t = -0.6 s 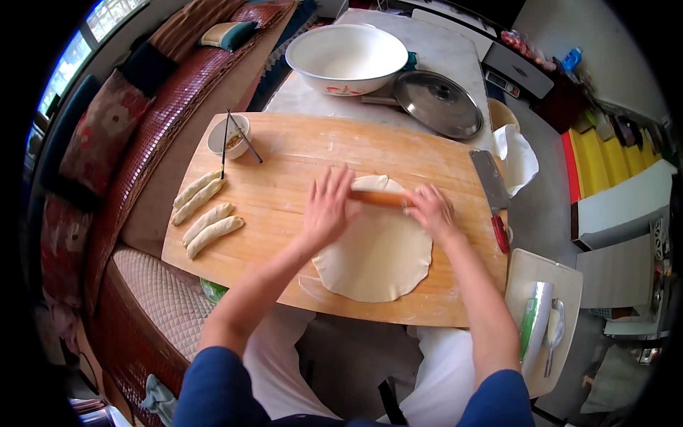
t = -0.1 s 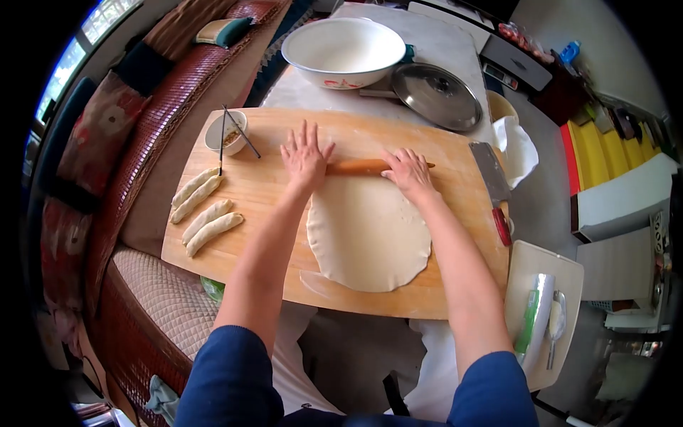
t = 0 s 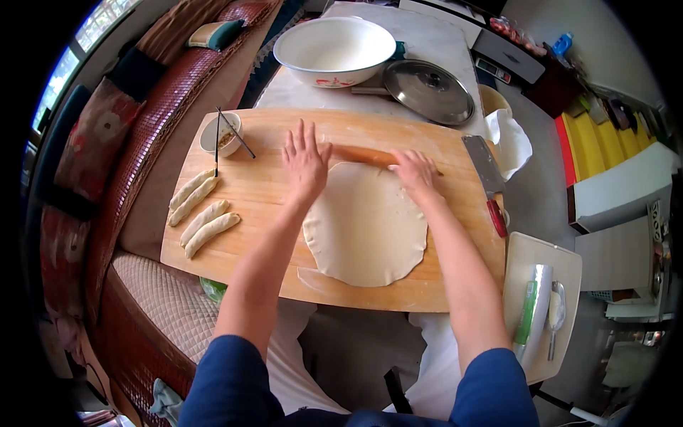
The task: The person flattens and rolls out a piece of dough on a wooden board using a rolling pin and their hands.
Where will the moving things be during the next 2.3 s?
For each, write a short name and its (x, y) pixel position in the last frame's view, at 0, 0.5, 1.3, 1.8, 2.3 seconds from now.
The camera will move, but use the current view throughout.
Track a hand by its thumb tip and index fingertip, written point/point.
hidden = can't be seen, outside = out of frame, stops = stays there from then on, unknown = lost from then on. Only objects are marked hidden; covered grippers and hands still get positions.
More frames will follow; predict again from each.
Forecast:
wooden rolling pin: (377, 158) (422, 205) (467, 194) (468, 208) (468, 208)
left hand: (333, 147)/(312, 124) (409, 261)/(413, 228) (320, 214)/(303, 207) (304, 215)/(298, 215) (215, 159)/(241, 159)
right hand: (392, 166)/(394, 150) (444, 227)/(449, 208) (475, 236)/(484, 214) (417, 253)/(427, 232) (427, 251)/(433, 235)

